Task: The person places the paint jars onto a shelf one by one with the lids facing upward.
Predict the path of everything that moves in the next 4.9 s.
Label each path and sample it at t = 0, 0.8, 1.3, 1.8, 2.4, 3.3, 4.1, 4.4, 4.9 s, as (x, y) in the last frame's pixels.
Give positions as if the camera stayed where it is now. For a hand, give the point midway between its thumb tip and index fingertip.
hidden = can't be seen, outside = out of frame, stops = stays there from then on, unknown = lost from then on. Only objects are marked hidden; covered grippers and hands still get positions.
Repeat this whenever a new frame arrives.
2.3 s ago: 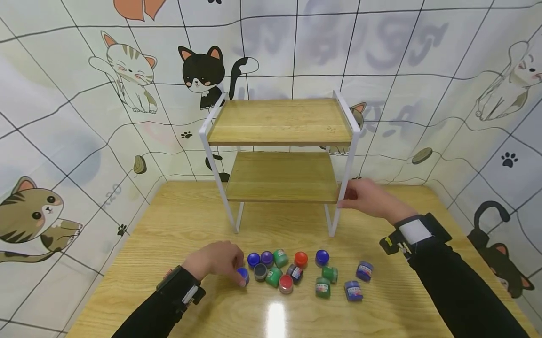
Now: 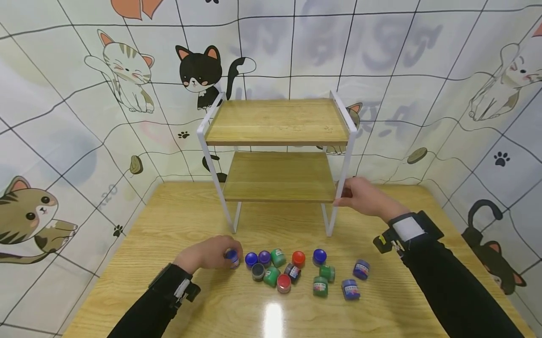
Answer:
blue paint jar: (232, 258) (231, 252) (234, 250) (242, 241) (252, 219) (258, 166) (236, 124) (231, 119) (224, 118)
left hand: (239, 263) (239, 253) (241, 250) (250, 241) (260, 221) (266, 163) (245, 119) (239, 114) (232, 111)

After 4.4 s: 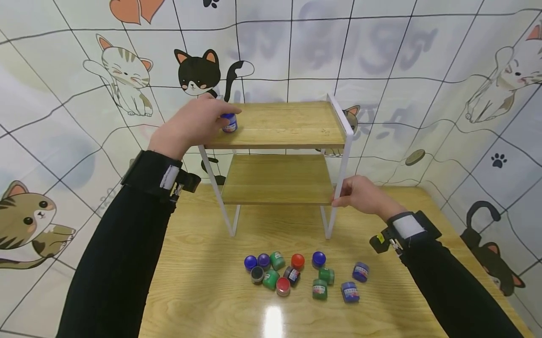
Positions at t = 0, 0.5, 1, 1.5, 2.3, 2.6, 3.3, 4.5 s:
blue paint jar: (229, 122) (222, 121) (218, 120) stops
left hand: (236, 117) (230, 113) (227, 113) (227, 111) (245, 131) (254, 153) (259, 209) (250, 264)

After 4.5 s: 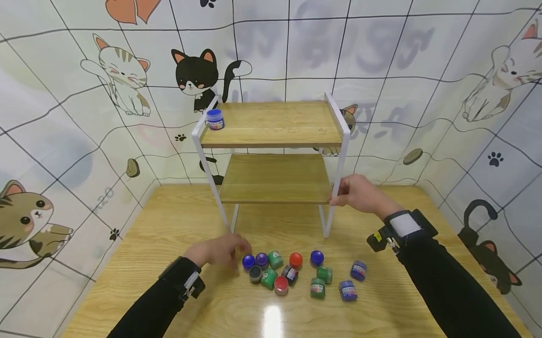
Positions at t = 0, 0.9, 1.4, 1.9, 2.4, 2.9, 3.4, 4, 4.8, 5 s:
blue paint jar: (248, 262) (246, 254) (245, 250) (246, 248) (245, 250) (247, 250) (246, 251) (245, 251) (244, 246) (245, 244)
left hand: (248, 263) (253, 260) (252, 251) (254, 252) (252, 255) (255, 253) (254, 252) (251, 252) (251, 245) (252, 244)

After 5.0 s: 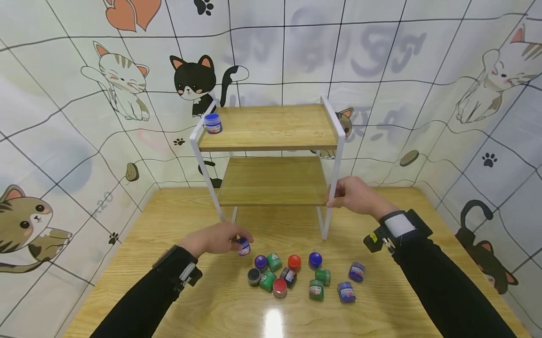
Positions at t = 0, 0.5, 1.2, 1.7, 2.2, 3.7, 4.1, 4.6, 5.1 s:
blue paint jar: (243, 246) (246, 239) (249, 221) (246, 203) (250, 175) (233, 122) (230, 123) stops
left hand: (250, 246) (253, 240) (257, 221) (256, 203) (258, 174) (241, 119) (238, 118) (237, 118) (245, 119)

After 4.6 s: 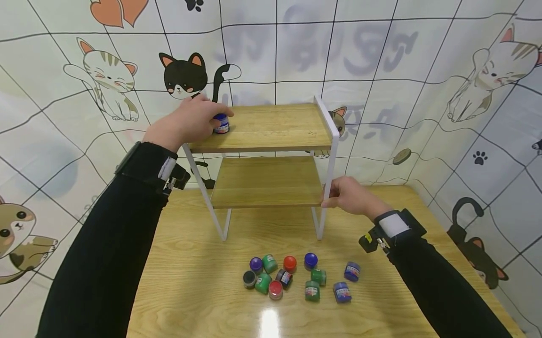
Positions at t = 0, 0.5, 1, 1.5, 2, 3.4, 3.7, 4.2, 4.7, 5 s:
left hand: (229, 118) (238, 118) (259, 139) (268, 186) (259, 217) (252, 282) stops

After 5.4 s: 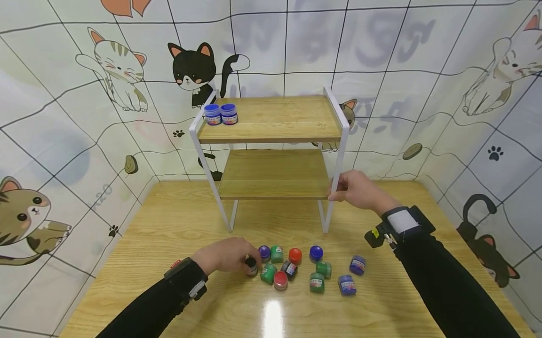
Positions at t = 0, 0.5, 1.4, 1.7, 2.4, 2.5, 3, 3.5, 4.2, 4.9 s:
black paint jar: (251, 265) (250, 260) (250, 254) (249, 249) (247, 234) (247, 230) (254, 209) (259, 177) (259, 136) (249, 112)
left hand: (259, 272) (258, 265) (258, 256) (259, 251) (255, 234) (256, 230) (263, 209) (268, 180) (265, 136) (256, 112)

